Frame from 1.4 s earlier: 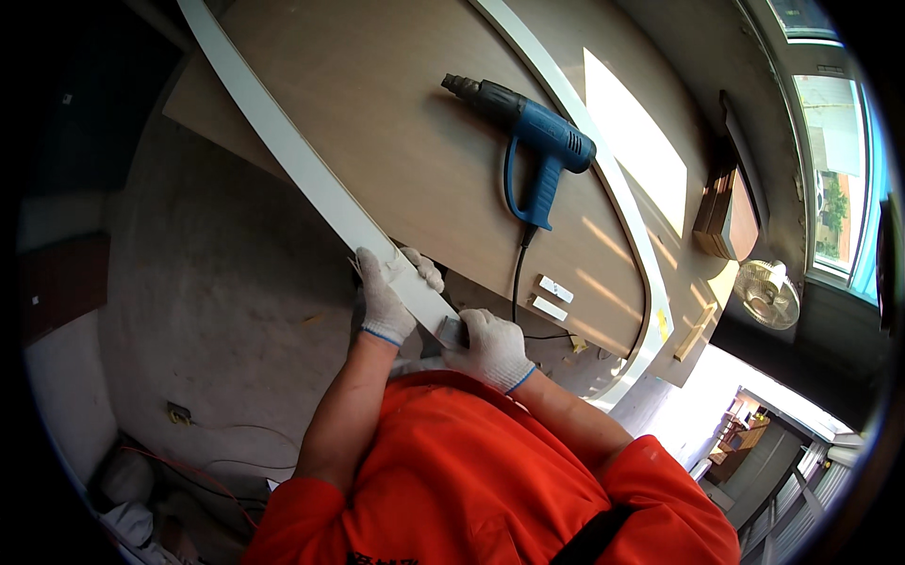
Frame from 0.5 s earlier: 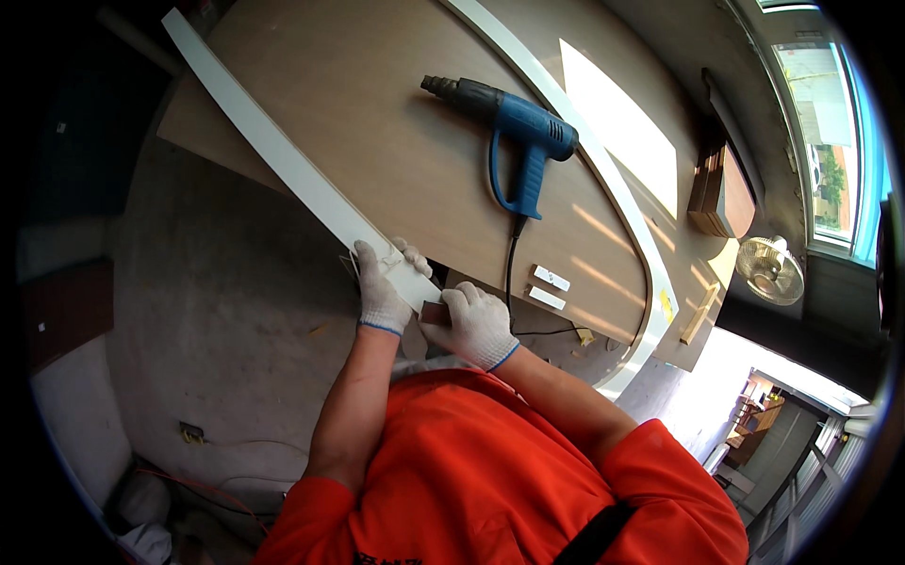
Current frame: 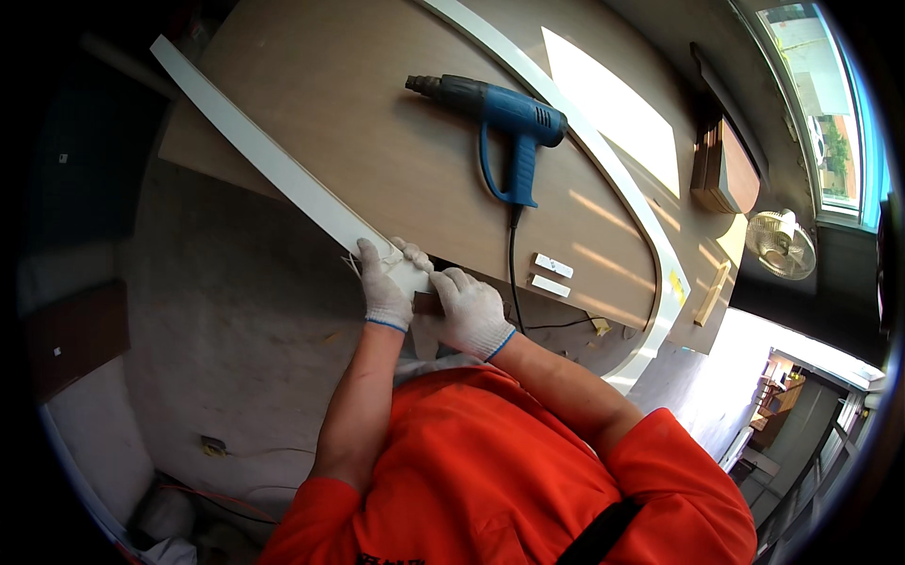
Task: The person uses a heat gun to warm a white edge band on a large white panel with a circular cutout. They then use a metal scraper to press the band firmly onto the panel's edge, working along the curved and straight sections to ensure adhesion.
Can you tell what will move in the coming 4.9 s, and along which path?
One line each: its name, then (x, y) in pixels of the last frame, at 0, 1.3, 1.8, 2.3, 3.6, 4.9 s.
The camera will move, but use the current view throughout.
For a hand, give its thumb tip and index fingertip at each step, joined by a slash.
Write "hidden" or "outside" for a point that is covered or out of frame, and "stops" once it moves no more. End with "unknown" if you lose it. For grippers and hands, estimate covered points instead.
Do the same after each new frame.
blue heat gun: (506, 110) (506, 110) (506, 110) (506, 110) (538, 163) (341, 55)
flat slotted metal scraper: (428, 304) (452, 196) stops
left hand: (353, 240)/(398, 247) (341, 245)/(399, 247) (341, 239)/(398, 242) (345, 236)/(403, 241) (422, 254)/(405, 249) (434, 268)/(437, 279)
right hand: (428, 316)/(435, 279) (459, 230)/(464, 204) (434, 314)/(439, 282) (432, 315)/(438, 280) (567, 211)/(584, 205) (387, 60)/(406, 44)

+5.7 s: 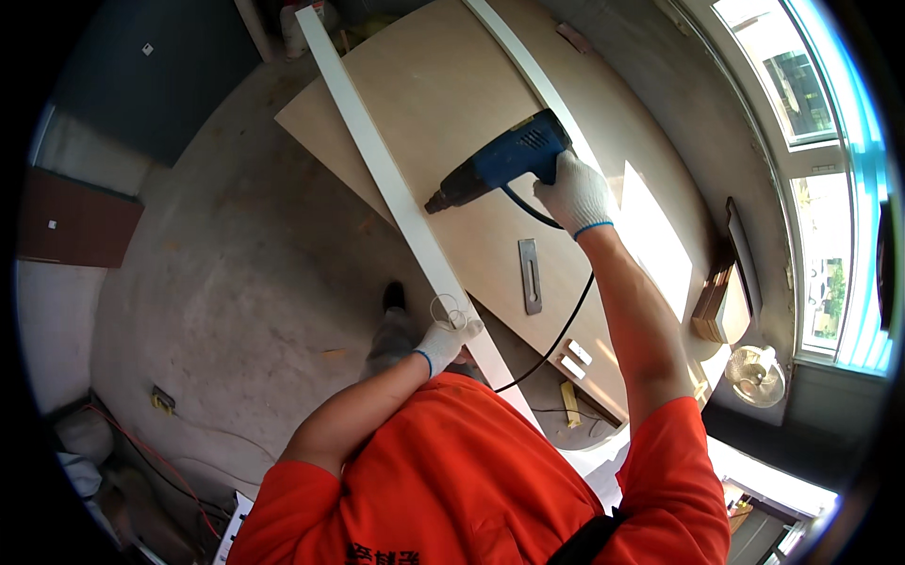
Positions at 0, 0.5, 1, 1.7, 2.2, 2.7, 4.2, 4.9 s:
blue heat gun: (505, 158) (550, 250) (493, 138) (460, 91) (524, 199) (535, 231) (533, 219) (477, 115)
right hand: (546, 182)/(561, 167) (582, 267)/(599, 254) (530, 161)/(551, 152) (502, 109)/(519, 99) (557, 221)/(575, 207) (567, 251)/(586, 235) (565, 238)/(583, 226) (510, 136)/(533, 126)

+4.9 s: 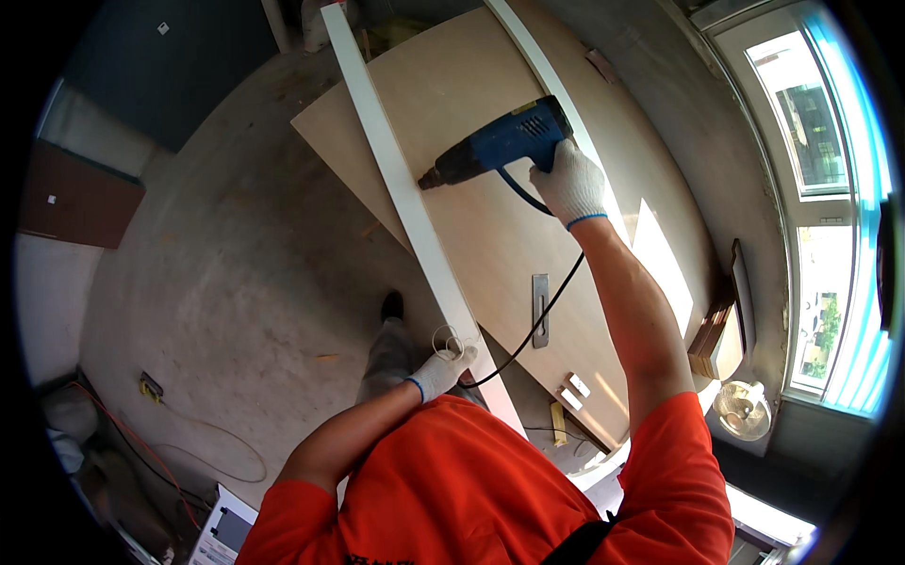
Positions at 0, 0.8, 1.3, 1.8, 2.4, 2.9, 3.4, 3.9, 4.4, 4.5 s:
blue heat gun: (503, 143) (524, 188) (544, 258) (483, 107) (529, 198) (560, 289) (502, 131) (483, 95) (569, 271) (581, 302)
left hand: (473, 349)/(473, 365) (464, 339)/(470, 349) (460, 338)/(469, 349) (470, 344)/(477, 362) (464, 340)/(469, 345) (461, 338)/(463, 348) (472, 346)/(469, 366) (471, 348)/(472, 365) (462, 341)/(467, 351) (460, 338)/(467, 348)
right hand: (536, 169)/(560, 161) (558, 216)/(579, 205) (578, 279)/(597, 265) (519, 135)/(541, 126) (563, 226)/(584, 211) (589, 307)/(607, 296) (534, 159)/(556, 150) (517, 121)/(538, 113) (579, 301)/(593, 298) (581, 331)/(589, 336)

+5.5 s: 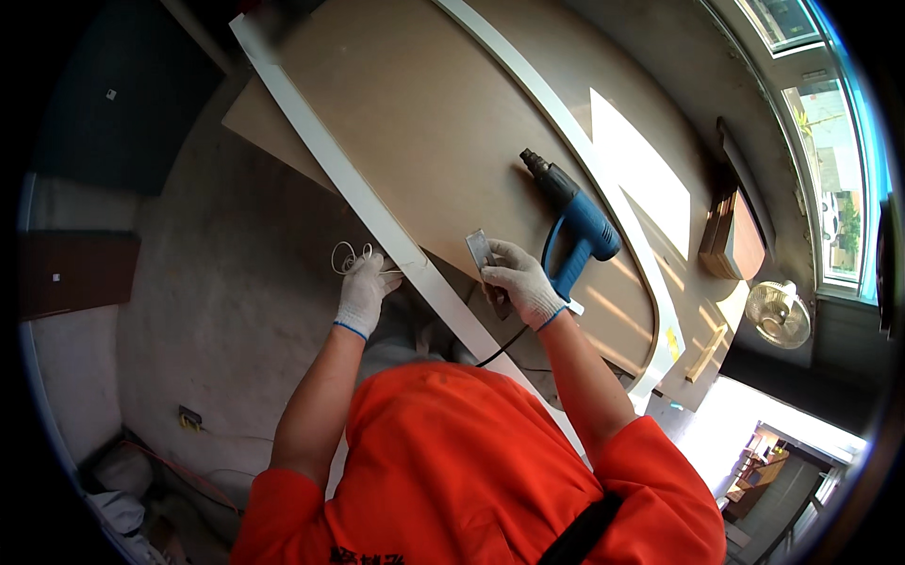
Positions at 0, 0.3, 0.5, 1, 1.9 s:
flat slotted metal scraper: (486, 268) (452, 275) (442, 266) (437, 260) (408, 221)
left hand: (376, 254)/(387, 250) (375, 224)/(383, 226) (372, 217)/(379, 218) (378, 221)/(385, 225) (385, 227)/(392, 229)
right hand: (482, 271)/(479, 256) (457, 292)/(459, 266) (448, 280)/(448, 257) (446, 273)/(444, 253) (421, 232)/(415, 213)

